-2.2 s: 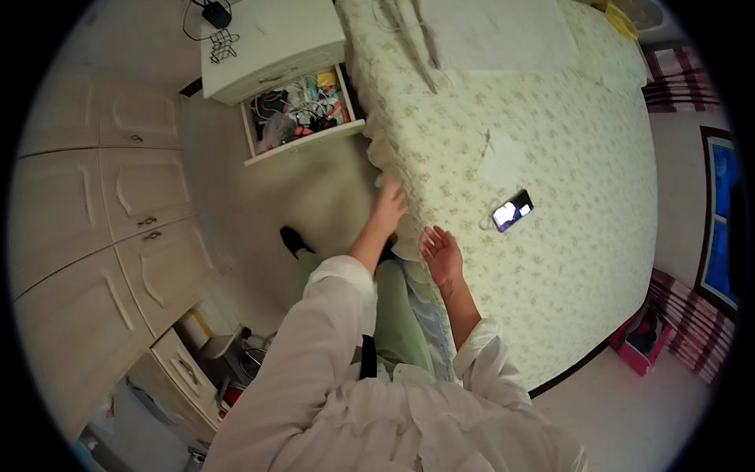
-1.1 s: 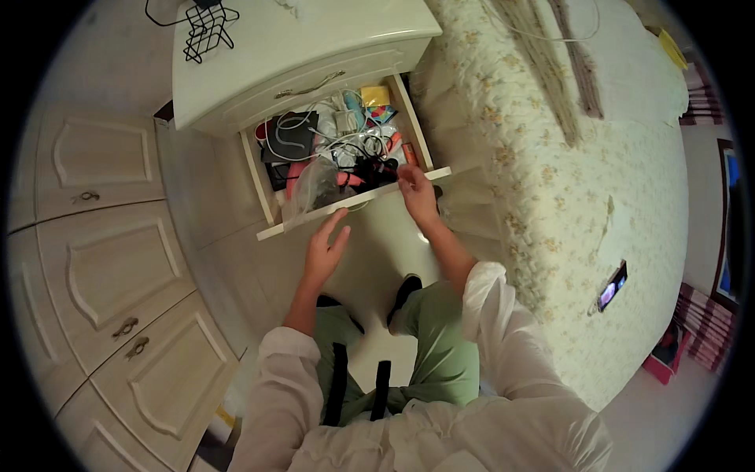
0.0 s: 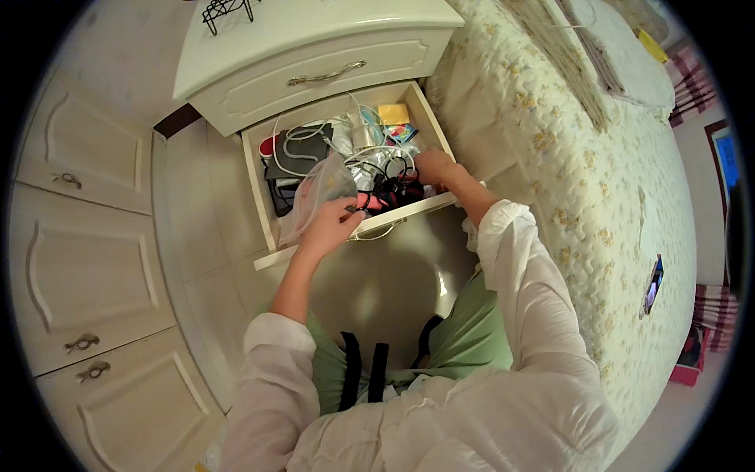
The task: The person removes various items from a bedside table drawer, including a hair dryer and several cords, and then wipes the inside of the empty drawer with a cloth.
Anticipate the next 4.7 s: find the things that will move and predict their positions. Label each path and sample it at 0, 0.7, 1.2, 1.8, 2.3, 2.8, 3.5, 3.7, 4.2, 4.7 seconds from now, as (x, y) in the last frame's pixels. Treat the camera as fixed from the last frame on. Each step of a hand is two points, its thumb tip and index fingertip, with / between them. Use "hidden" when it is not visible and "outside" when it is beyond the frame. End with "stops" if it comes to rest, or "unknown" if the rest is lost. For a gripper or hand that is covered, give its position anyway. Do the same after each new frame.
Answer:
pair of orange utility knives: hidden (424, 182) (430, 177) (376, 158) (514, 96) (579, 120) (588, 127) stops
clear plastic bag: (319, 195) (318, 187) (312, 193) (314, 195) (314, 195) (277, 199) (320, 200) (327, 206) (313, 209) (313, 209)
left hand: (364, 215)/(357, 202) (369, 191)/(373, 184) (361, 187)/(367, 179) (369, 164)/(375, 146) (385, 186)/(374, 154) (348, 202)/(333, 166) (330, 214)/(318, 176) (322, 207)/(316, 184) (282, 175)/(262, 167) (300, 178)/(276, 152)
right hand: (419, 176)/(424, 171) (435, 186)/(440, 180) (441, 185)/(446, 178) (395, 164)/(386, 158) (513, 113)/(513, 96) (558, 133)/(566, 115) (386, 171)/(391, 164) (341, 166)/(344, 152) (343, 134)/(340, 128) (361, 186)/(358, 174)

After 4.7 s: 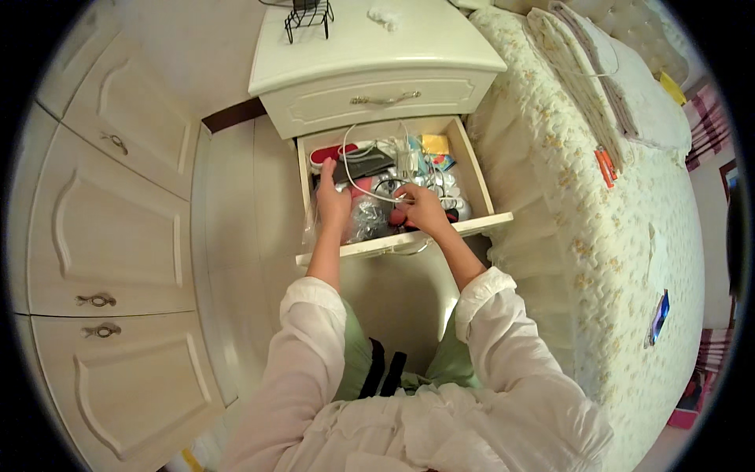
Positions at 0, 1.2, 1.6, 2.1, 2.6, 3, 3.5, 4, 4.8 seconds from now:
gray notebook: (362, 164) (473, 28) (476, 45) stops
white charger with cable: (406, 162) (406, 162) (406, 162) (406, 162) (406, 162) (403, 159) (453, 166) (421, 184) (304, 181)
left hand: (348, 189)/(329, 161) (435, 34)/(411, 25) (387, 109)/(382, 100) (371, 201)/(356, 179) (368, 201)/(361, 181) (373, 199)/(367, 177) (371, 183)/(366, 167) (462, 185)/(434, 150) (308, 192)/(314, 171)
right hand: (404, 204)/(402, 193) (443, 188)/(442, 178) (442, 187)/(439, 180) (419, 222)/(413, 203) (421, 183)/(412, 165) (407, 163)/(411, 150) (452, 167)/(455, 152) (457, 170)/(448, 167) (530, 156)/(521, 154)

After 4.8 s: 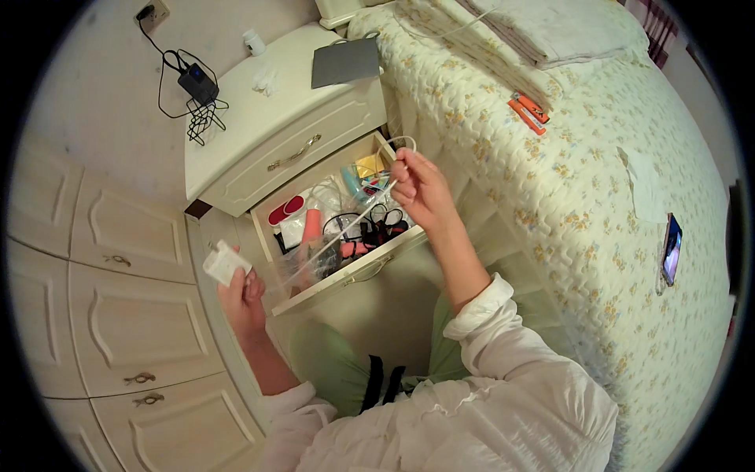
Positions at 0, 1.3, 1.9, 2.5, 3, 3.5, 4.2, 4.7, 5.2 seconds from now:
white charger with cable: (226, 264) (337, 281) (289, 312) (274, 264) (239, 298) (307, 246) (258, 262) (255, 258) (291, 249)
left hand: (234, 270)/(237, 251) (344, 300)/(362, 262) (303, 328)/(306, 302) (289, 266)/(288, 249) (260, 312)/(257, 279) (336, 251)/(327, 224) (280, 273)/(273, 252) (277, 268)/(266, 245) (317, 256)/(306, 228)
right hand: (409, 153)/(398, 157) (348, 225)/(344, 237) (415, 147)/(402, 151) (319, 271)/(325, 282) (391, 168)/(384, 175) (336, 238)/(333, 236) (440, 140)/(424, 135) (427, 147)/(406, 141) (324, 242)/(316, 252)

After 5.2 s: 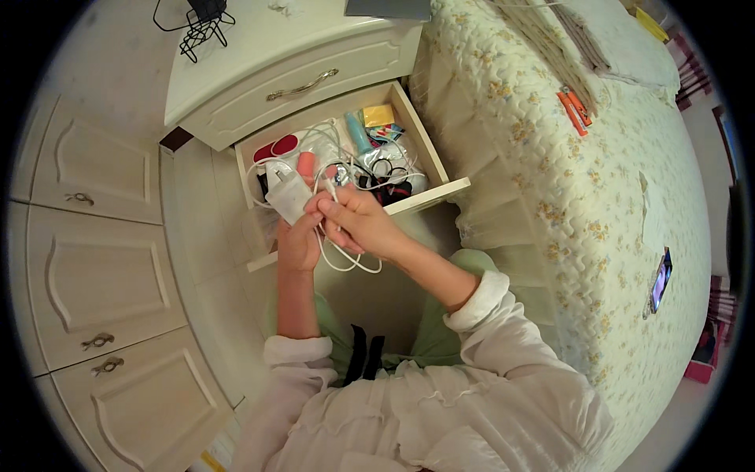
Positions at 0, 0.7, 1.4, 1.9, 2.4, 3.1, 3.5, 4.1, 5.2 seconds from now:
white charger with cable: (290, 198) (346, 156) (617, 184) stops
white cable: (323, 139) (323, 139) (323, 139) (323, 139) (360, 100) (337, 191) (326, 179) (323, 177) (352, 191)
left hand: (316, 209)/(306, 174) (377, 175)/(370, 149) (610, 195)/(607, 150) (415, 172)/(400, 143) (349, 106)/(364, 117) (258, 179)/(270, 174) (215, 190)/(223, 175) (193, 197)/(203, 167) (181, 215)/(186, 169)
right hand: (329, 195)/(316, 205) (449, 157)/(446, 151) (670, 311)/(672, 289) (667, 292)/(670, 270) (484, 122)/(470, 127) (397, 128)/(387, 113) (418, 128)/(406, 90) (453, 129)/(430, 89) (476, 122)/(473, 109)

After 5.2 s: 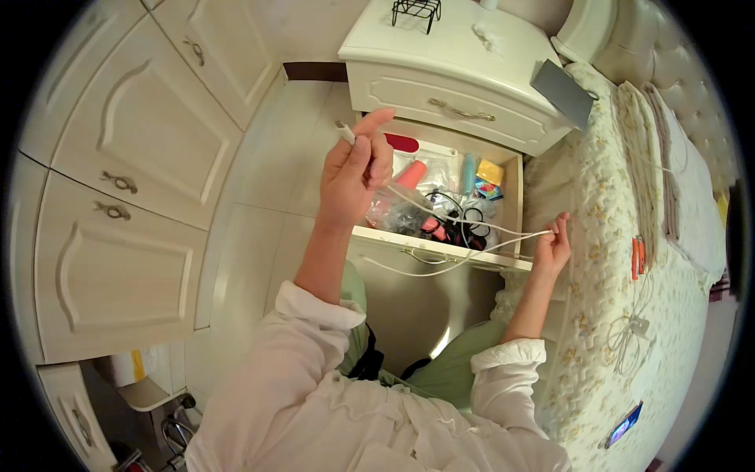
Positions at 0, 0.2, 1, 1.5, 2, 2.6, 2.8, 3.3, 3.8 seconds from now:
white cable: (460, 221) (461, 220) (523, 194) (496, 229) (511, 238) (438, 223) (446, 230) (460, 215) (471, 243)
short white cable: (436, 271) (461, 262) (441, 255) (424, 250) (382, 295) (382, 295) (383, 289) (464, 285) (476, 285)
left hand: (351, 137)/(381, 107) (378, 145)/(399, 116) (487, 220)/(492, 209) (430, 164)/(440, 173) (423, 161)/(434, 163) (341, 131)/(363, 129) (370, 144)/(390, 140) (423, 164)/(436, 172) (464, 195)/(483, 204)
right hand: (564, 227)/(567, 215) (563, 222)/(565, 210) (496, 201)/(513, 170) (581, 211)/(563, 193) (597, 226)/(583, 209) (384, 296)/(383, 283) (376, 296)/(377, 285) (436, 307)/(450, 300) (449, 273)/(461, 255)

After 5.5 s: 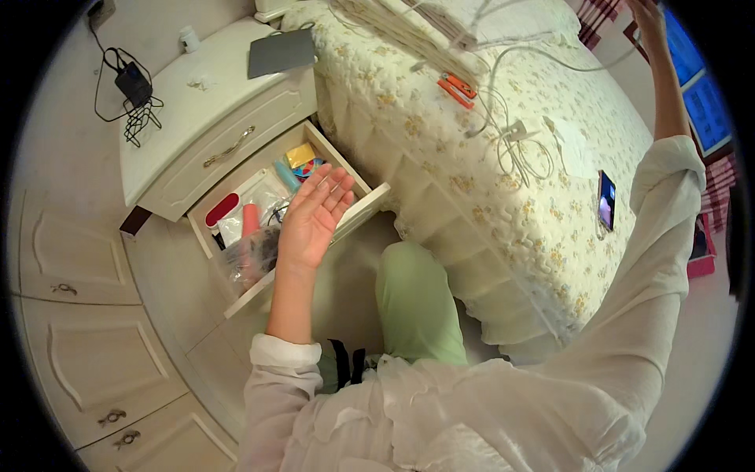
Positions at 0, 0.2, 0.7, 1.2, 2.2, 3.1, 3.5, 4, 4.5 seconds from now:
white cable: hidden (588, 85) (558, 115) stops
pink hair dryer with black cord: (249, 224) (249, 224) (249, 224) (249, 224) (251, 217) (256, 223) (256, 225) (255, 208) (241, 183)
clear plastic bag: (248, 260) (248, 260) (248, 260) (248, 260) (236, 263) (228, 278) (227, 281) (248, 268) (223, 266)
left hand: (321, 185)/(327, 168) (317, 197)/(321, 183) (287, 214)/(290, 205) (281, 227)/(280, 220) (274, 226)/(258, 215) (265, 259)/(253, 244) (263, 259)/(253, 249) (253, 257)/(240, 249) (261, 209)/(261, 197)

